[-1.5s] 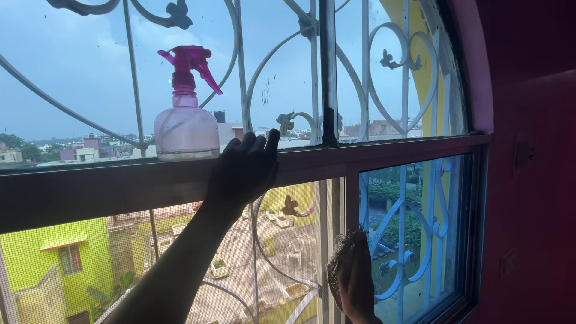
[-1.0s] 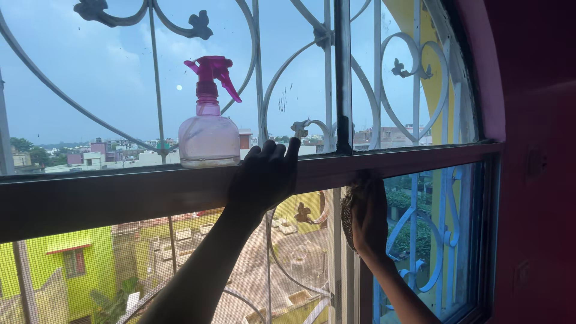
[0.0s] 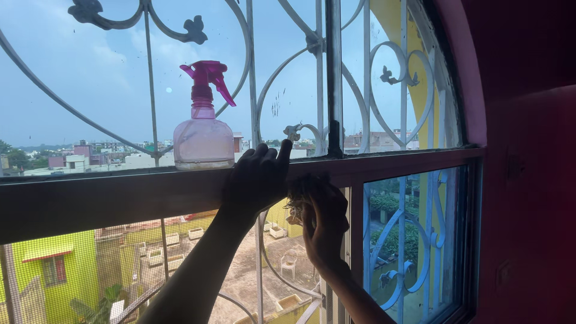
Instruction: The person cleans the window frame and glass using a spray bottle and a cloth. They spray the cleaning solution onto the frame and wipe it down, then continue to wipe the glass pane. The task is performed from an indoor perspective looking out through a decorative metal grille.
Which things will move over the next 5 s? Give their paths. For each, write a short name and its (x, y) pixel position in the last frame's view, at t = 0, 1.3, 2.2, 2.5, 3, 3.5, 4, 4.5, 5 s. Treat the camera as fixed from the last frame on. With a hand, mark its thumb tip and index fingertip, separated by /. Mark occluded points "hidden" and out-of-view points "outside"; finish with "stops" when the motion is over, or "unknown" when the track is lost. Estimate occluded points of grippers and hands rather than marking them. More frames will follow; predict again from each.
dark patterned cleaning cloth: (303, 197) (355, 175) (298, 181) (299, 183) (308, 177) (321, 177) (328, 176) (332, 176) (333, 179)
left hand: (284, 169)/(285, 138) (281, 178)/(281, 141) (283, 167)/(280, 149) (286, 171)/(276, 158) (280, 169)/(271, 174) (278, 172)/(270, 182) (277, 167)/(271, 175) (273, 174)/(268, 175) (166, 164)/(169, 137)
right hand: (303, 203)/(307, 186) (360, 166)/(376, 150) (281, 165)/(286, 163) (294, 163)/(299, 163) (313, 163)/(316, 162) (326, 163)/(328, 163) (333, 164)/(333, 162) (338, 160)/(340, 162) (338, 159)/(342, 164)

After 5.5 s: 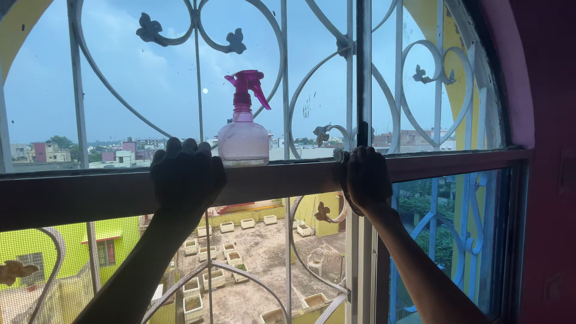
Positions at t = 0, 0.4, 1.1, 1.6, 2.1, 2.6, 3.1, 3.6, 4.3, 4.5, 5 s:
dark patterned cleaning cloth: (347, 176) (304, 176) (285, 176) (294, 177) (293, 174) (297, 173) (309, 177) (327, 176) (348, 176) (348, 177) (344, 175)
left hand: (210, 157)/(202, 162) (204, 162)/(197, 160) (204, 159)/(199, 162) (206, 181)/(198, 170) (227, 200)/(203, 169) (228, 212)/(206, 168) (226, 207)/(206, 165) (225, 205)/(203, 169) (242, 210)/(220, 152) (294, 220)/(293, 162) (305, 213)/(297, 156)
right hand: (352, 157)/(355, 160) (301, 166)/(313, 169) (283, 167)/(296, 167) (296, 167)/(307, 165) (294, 168)/(305, 166) (296, 169)/(307, 167) (309, 169)/(319, 168) (329, 167)/(334, 163) (350, 160)/(355, 163) (354, 156)/(358, 160) (348, 159)/(351, 156)

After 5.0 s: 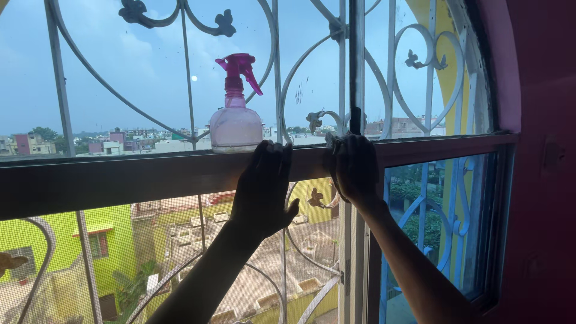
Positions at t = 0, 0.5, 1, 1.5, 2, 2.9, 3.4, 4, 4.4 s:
dark patterned cleaning cloth: (335, 163) (304, 172) (343, 169) (366, 167) (321, 171) (303, 175) (304, 175) (312, 173) (322, 171)
left hand: (296, 200)/(289, 143) (291, 191)/(284, 160) (293, 188)/(280, 154) (286, 181)/(274, 152) (291, 181)/(273, 151) (287, 179)/(277, 163) (285, 177)/(274, 153) (286, 175)/(278, 169) (284, 177)/(273, 149)
right hand: (339, 147)/(342, 145) (307, 175)/(309, 144) (344, 167)/(349, 141) (362, 166)/(371, 141) (323, 164)/(324, 143) (290, 176)/(294, 145) (291, 181)/(297, 145) (301, 188)/(307, 145) (311, 186)/(318, 145)

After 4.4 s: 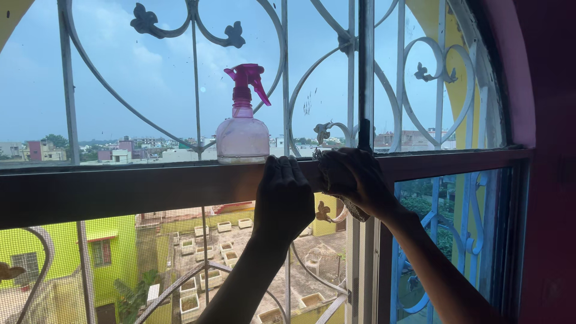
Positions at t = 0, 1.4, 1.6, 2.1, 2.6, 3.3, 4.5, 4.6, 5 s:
dark patterned cleaning cloth: (337, 180) (363, 180) (356, 180) (314, 177) (334, 172) (369, 177) (375, 204) (379, 211) (378, 243)
left hand: (300, 186)/(288, 156) (310, 197)/(291, 156) (311, 199)/(289, 162) (305, 197)/(292, 166) (300, 194)/(288, 165) (299, 189)/(289, 158) (316, 180)/(298, 168) (317, 178)/(299, 158) (316, 180)/(296, 160)
right hand: (326, 195)/(334, 152) (357, 172)/(362, 156) (356, 164)/(354, 155) (313, 173)/(315, 162) (331, 166)/(335, 163) (371, 169)/(373, 153) (372, 211)/(383, 185) (372, 224)/(383, 198) (374, 258)/(384, 232)

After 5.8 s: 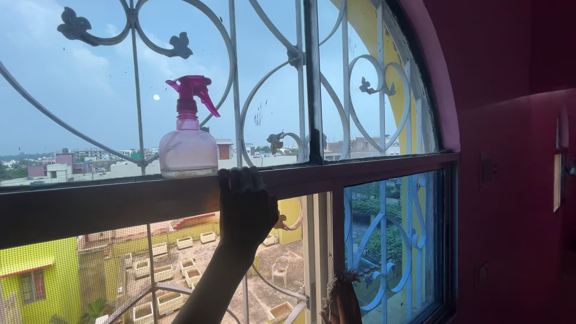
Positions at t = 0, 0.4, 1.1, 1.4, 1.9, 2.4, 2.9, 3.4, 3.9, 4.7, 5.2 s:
dark patterned cleaning cloth: (337, 293) (337, 252) (336, 207) (330, 204) (297, 204) (282, 205) (321, 205) (308, 183) (269, 183) (277, 181) (278, 187)
left hand: (266, 197)/(249, 181) (265, 197)/(253, 178) (275, 197)/(257, 171) (277, 197)/(256, 173) (282, 196)/(259, 176) (276, 202)/(257, 193) (272, 203)/(253, 186) (272, 207)/(253, 188) (267, 197)/(254, 181) (269, 193)/(258, 185) (264, 189)/(257, 188)
right hand: (329, 286)/(338, 259) (332, 261)/(342, 232) (337, 210)/(343, 183) (329, 209)/(338, 185) (293, 220)/(296, 191) (282, 231)/(274, 200) (326, 223)/(327, 191) (311, 183)/(312, 160) (266, 169)/(272, 176) (270, 176)/(274, 174) (277, 179)/(280, 174)

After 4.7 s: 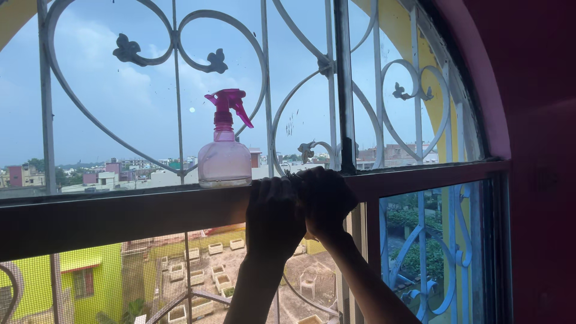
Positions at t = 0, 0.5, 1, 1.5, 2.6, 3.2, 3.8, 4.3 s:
dark patterned cleaning cloth: (306, 189) (307, 194) (328, 194) (340, 193) (368, 195) (368, 193) (348, 198) (314, 202)
left hand: (299, 200)/(289, 192) (295, 197)/(287, 195) (287, 204)/(279, 191) (284, 202)/(278, 191) (293, 202)/(286, 179) (277, 220)/(289, 177) (276, 203)/(279, 175) (273, 205)/(276, 179)
right hand: (300, 184)/(303, 182) (306, 186)/(309, 182) (330, 186)/(329, 178) (342, 186)/(342, 174) (371, 175)/(368, 171) (373, 176)/(370, 171) (352, 179)/(349, 171) (320, 183)/(318, 175)

